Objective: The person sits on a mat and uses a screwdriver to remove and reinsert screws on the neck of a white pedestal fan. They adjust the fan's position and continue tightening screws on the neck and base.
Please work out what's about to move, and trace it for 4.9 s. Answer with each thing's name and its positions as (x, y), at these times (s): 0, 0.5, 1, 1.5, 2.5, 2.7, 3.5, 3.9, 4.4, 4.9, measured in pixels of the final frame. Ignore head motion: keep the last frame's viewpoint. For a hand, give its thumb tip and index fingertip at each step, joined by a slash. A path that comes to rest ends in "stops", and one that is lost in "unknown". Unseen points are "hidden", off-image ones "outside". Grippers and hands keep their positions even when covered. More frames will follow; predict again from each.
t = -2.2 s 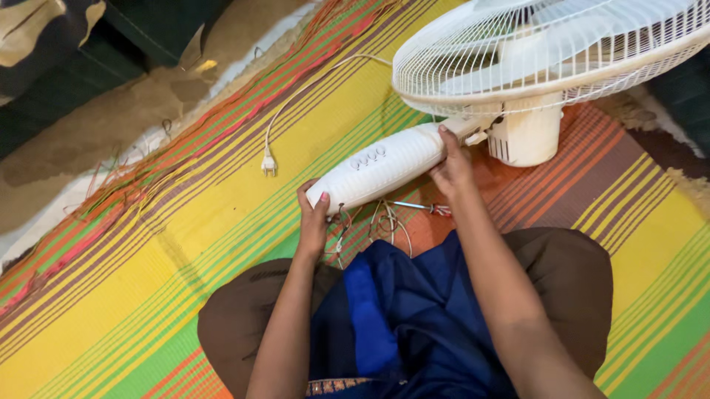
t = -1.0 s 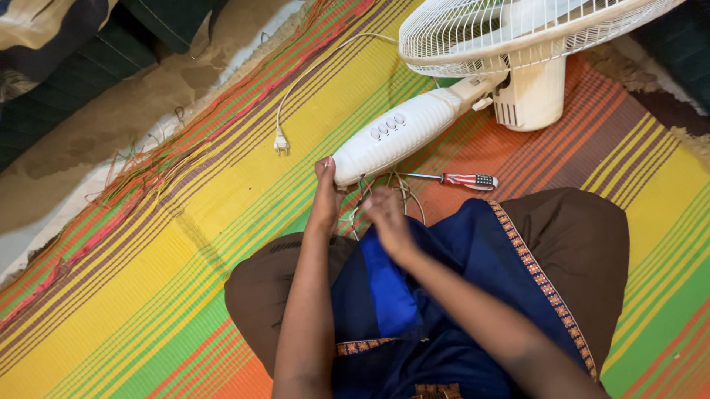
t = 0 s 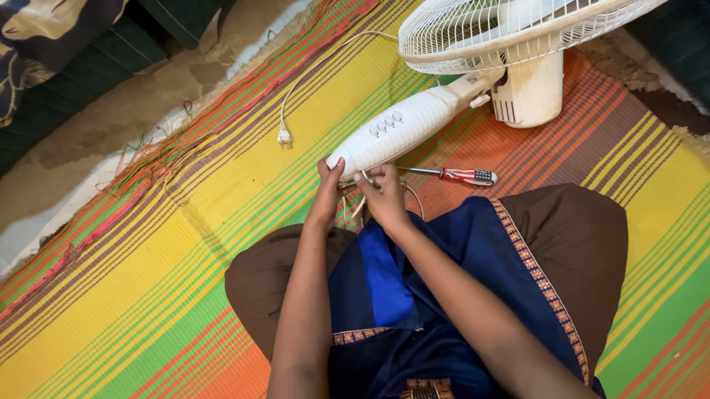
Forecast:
white pedestal fan: (481, 79) (483, 78) (482, 78) (481, 77) (482, 76) (483, 77) (480, 79) (483, 80) (489, 71) (494, 68)
white power cord: (361, 202) (368, 198) (362, 193) (363, 196) (358, 191) (359, 192) (373, 195) (371, 200) (385, 194) (389, 200)
left hand: (340, 160)/(337, 153) (341, 160)/(338, 153) (342, 161)/(338, 153) (342, 162)/(336, 153) (343, 167)/(335, 154) (345, 165)/(337, 151) (344, 165)/(337, 157) (329, 159)/(341, 151) (378, 205)/(357, 168) (397, 199)/(361, 158)
right hand: (358, 175)/(370, 171) (364, 201)/(368, 194) (363, 181)/(371, 177) (365, 177)/(369, 173) (355, 195)/(352, 195) (358, 191)/(353, 193) (379, 196)/(371, 204) (372, 204)/(362, 209) (459, 119)/(434, 120) (486, 94)/(465, 81)

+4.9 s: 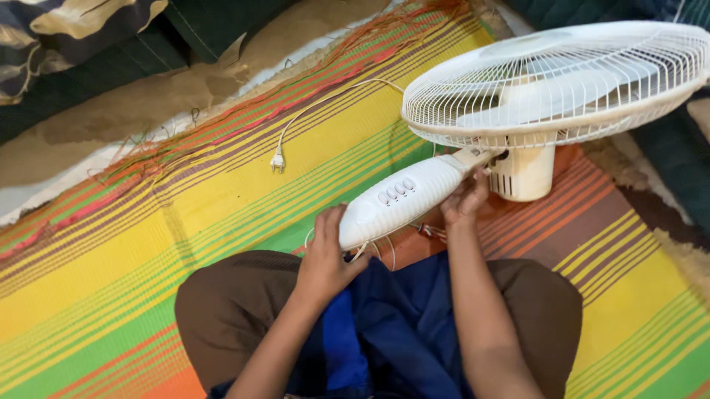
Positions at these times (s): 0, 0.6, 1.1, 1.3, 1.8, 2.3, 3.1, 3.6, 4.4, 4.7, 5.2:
white pedestal fan: (488, 151) (497, 152) (486, 136) (483, 134) (491, 105) (481, 101) stops
screwdriver with stars-and-stripes handle: (433, 232) (433, 232) (433, 232) (433, 232) (433, 232) (433, 232) (417, 251) (315, 305) (280, 288) (288, 280) (282, 276)
white power cord: (364, 249) (365, 233) stops
left hand: (368, 253)/(340, 206) (346, 241)/(322, 197) (339, 239)/(328, 214) (356, 229)/(347, 208) (359, 208)/(358, 193) (366, 213)/(343, 182) (366, 212)/(352, 186) stops
right hand: (480, 170)/(465, 152) (472, 167)/(464, 154) (447, 159)/(476, 148) (456, 154)/(485, 152) (463, 125)/(490, 123) (462, 155)/(476, 146) (461, 247)/(472, 230) (419, 261)/(435, 245) (384, 258)/(391, 240) (388, 266)/(378, 254) (375, 254)/(389, 224)

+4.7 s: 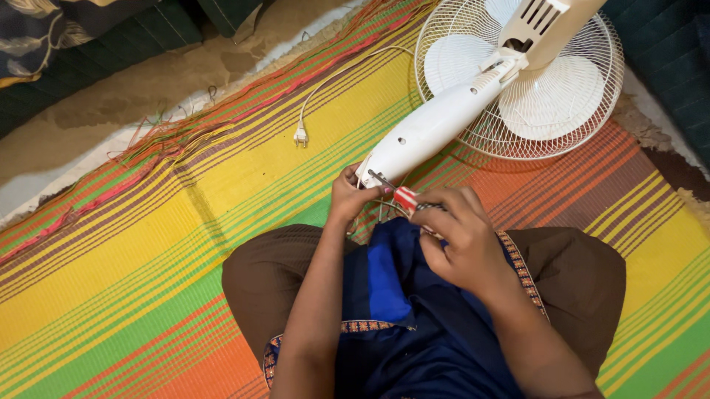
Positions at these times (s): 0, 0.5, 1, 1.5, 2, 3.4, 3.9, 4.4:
right hand: (428, 231)/(418, 218) (414, 219)/(432, 185) (420, 232)/(424, 206) (442, 241)/(422, 232) (420, 247)/(417, 229) (423, 244)/(412, 225) (404, 238)/(427, 213) (423, 226)/(411, 211)

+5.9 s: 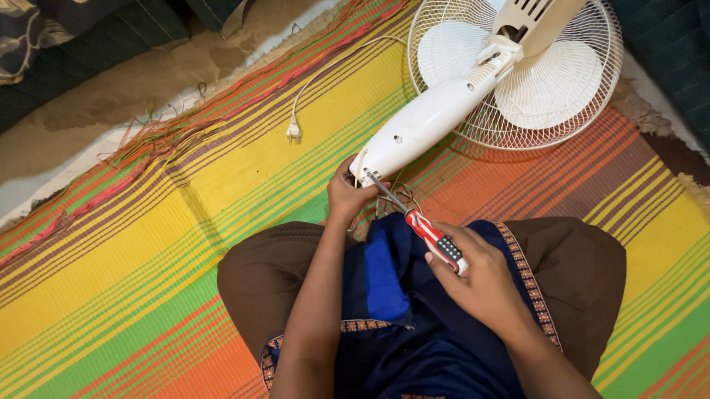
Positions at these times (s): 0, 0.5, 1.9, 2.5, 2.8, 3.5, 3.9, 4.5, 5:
screwdriver with stars-and-stripes handle: (418, 223) (410, 217) (396, 186) (384, 205) (377, 208) (375, 209) (379, 206) (381, 198) (372, 205)
left hand: (386, 186)/(368, 158) (385, 185)/(364, 157) (384, 188)/(372, 163) (390, 191)/(369, 167) (368, 197)/(374, 166) (371, 217)/(380, 191) (367, 214)/(376, 189) (372, 204)/(375, 181) (362, 207)/(370, 185)
right hand: (431, 256)/(435, 225) (422, 252)/(425, 223) (416, 214)/(415, 208) (390, 240)/(387, 223) (381, 248)/(379, 227) (382, 245)/(383, 231) (396, 240)/(391, 226) (405, 235)/(390, 224) (384, 248)/(375, 243)

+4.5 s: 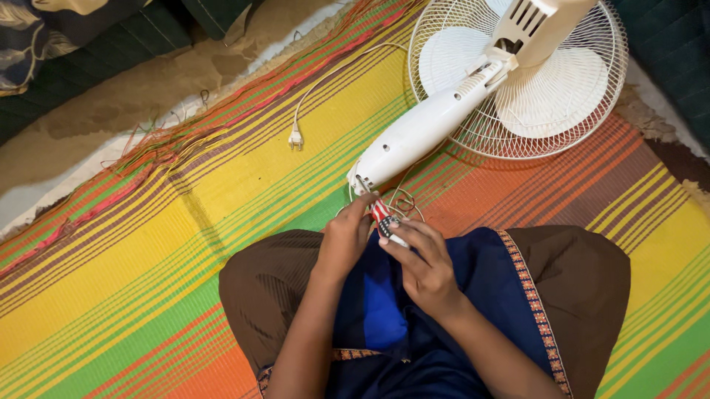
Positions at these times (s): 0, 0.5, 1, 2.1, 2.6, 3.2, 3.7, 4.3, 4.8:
screwdriver with stars-and-stripes handle: (378, 211) (370, 218) (368, 217) (373, 214) (379, 205) (380, 205) (391, 216) (395, 223) (399, 221)
left hand: (370, 216)/(373, 194) (361, 219)/(367, 198) (356, 216)/(366, 201) (377, 225)/(359, 178) (355, 192)/(345, 178) (349, 182)/(349, 176) stops
right hand: (402, 249)/(386, 239) (381, 262)/(372, 258) (371, 264)/(368, 256) (370, 245)/(375, 241) (386, 231)/(403, 219) (380, 213)/(399, 200) (394, 238)/(414, 215) (410, 261)/(410, 238) (431, 261)/(411, 250)

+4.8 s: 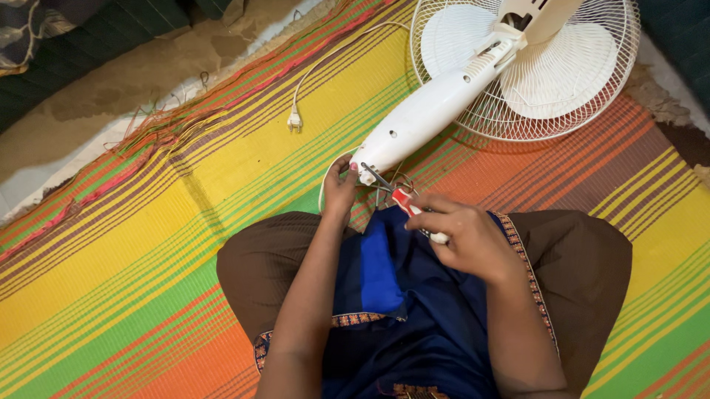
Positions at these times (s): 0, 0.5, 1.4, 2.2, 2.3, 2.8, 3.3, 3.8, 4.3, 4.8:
screwdriver with stars-and-stripes handle: (402, 199) (400, 197) (399, 197) (406, 195) (405, 194) (397, 188) (390, 192) (390, 197) (392, 214) (391, 209)
left hand: (355, 164)/(351, 157) (354, 162)/(351, 156) (352, 162)/(350, 156) (352, 160)/(352, 156) (352, 161)/(351, 156) (352, 159)/(352, 156) (353, 159)/(353, 156) (354, 161)/(352, 156) (355, 162)/(350, 155) (365, 180)/(369, 181)
right hand: (433, 240)/(413, 228) (402, 237)/(410, 212) (417, 232)/(413, 202) (432, 232)/(418, 204) (431, 231)/(416, 203) (422, 226)/(407, 196) (406, 226)/(398, 195) (393, 213)/(410, 202) (419, 227)/(403, 217) (422, 221)/(406, 212)

